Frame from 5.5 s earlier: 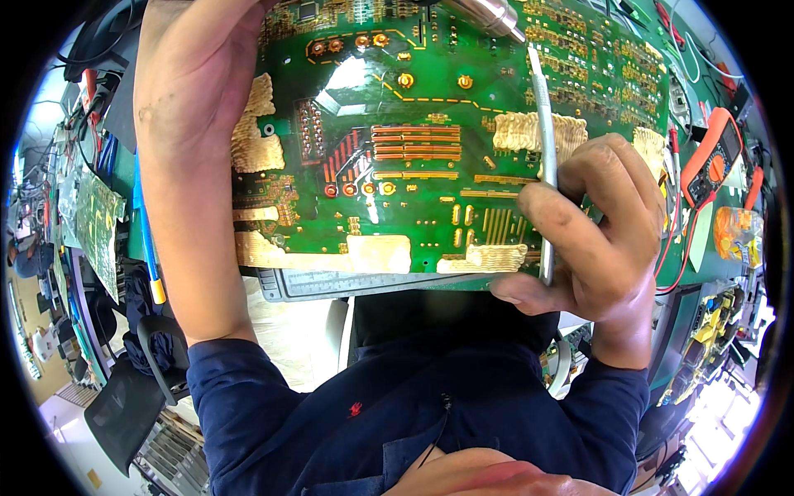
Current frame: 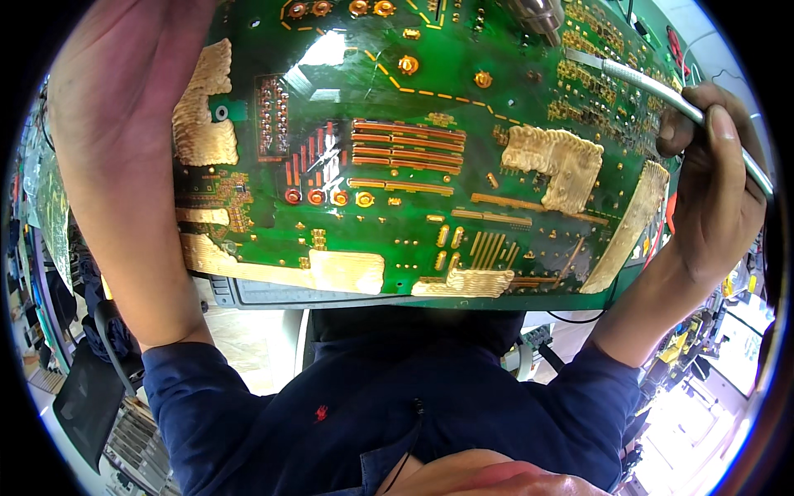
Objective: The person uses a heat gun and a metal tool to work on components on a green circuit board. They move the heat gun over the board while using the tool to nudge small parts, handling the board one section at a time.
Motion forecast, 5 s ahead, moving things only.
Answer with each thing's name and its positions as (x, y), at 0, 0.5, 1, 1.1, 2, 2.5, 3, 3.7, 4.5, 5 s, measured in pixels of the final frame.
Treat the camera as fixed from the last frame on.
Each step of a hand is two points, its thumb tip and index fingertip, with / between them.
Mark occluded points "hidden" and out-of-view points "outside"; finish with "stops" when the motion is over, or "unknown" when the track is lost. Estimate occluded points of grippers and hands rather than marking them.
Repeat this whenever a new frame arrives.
black heat gun with metal nozzle: hidden hidden (533, 13) (532, 13) outside outside outside outside outside outside
silver metal scalpel: (676, 99) (676, 102) (681, 101) (691, 105) (615, 138) (613, 151) (598, 151) (585, 146) (580, 140) (581, 139)
right hand: (719, 122)/(689, 85) (720, 123)/(682, 79) (726, 133)/(687, 78) (731, 149)/(697, 87) (627, 204)/(628, 154) (625, 213)/(630, 161) (611, 210)/(615, 161) (590, 218)/(578, 144) (578, 224)/(564, 140) (586, 212)/(567, 134)

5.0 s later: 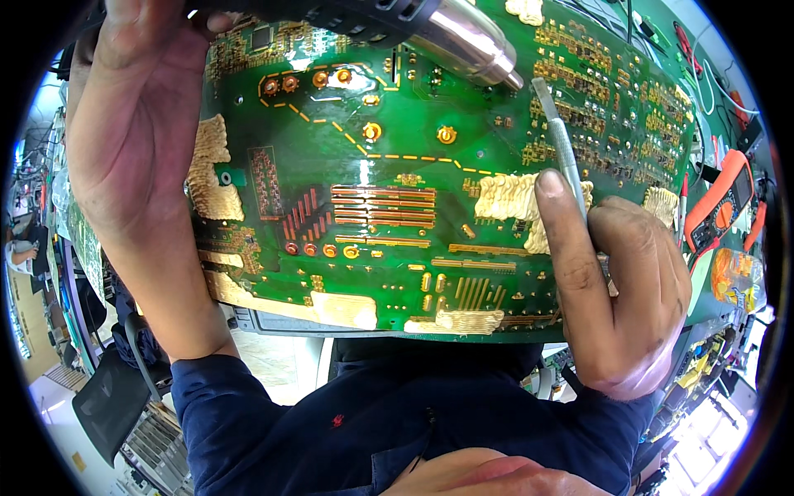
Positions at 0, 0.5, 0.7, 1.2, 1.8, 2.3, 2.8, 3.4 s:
black heat gun with metal nozzle: (366, 16) (332, 12) (331, 12) outside (282, 7) (285, 4) (281, 8) outside
silver metal scalpel: (571, 174) (592, 188) (591, 189) (723, 152) (682, 180) (640, 181) (606, 191) (648, 186)
right hand: (583, 248)/(549, 174) (582, 262)/(574, 185) (580, 260)/(571, 185) (731, 175)/(720, 104) (721, 192)/(695, 149) (614, 263)/(640, 182) (578, 223)/(599, 186) (612, 228)/(631, 186)

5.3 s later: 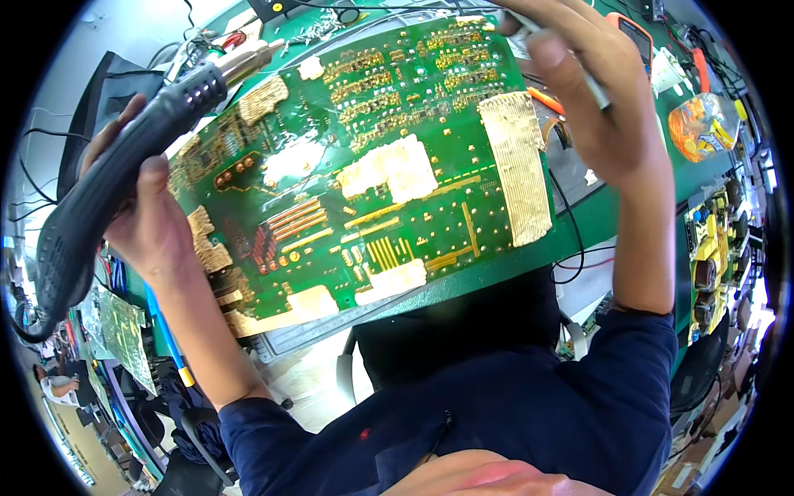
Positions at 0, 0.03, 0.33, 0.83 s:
black heat gun with metal nozzle: (143, 146) (137, 152) (140, 178) (198, 152)
silver metal scalpel: (573, 62) (591, 66) (579, 92) (572, 100)
left hand: (162, 138)/(120, 111) (172, 133)/(122, 108) (196, 121)/(160, 87) (212, 111)/(169, 77)
right hand: (529, 50)/(513, 11) (551, 51)/(538, 15) (588, 117)/(582, 100) (614, 124)/(602, 106)

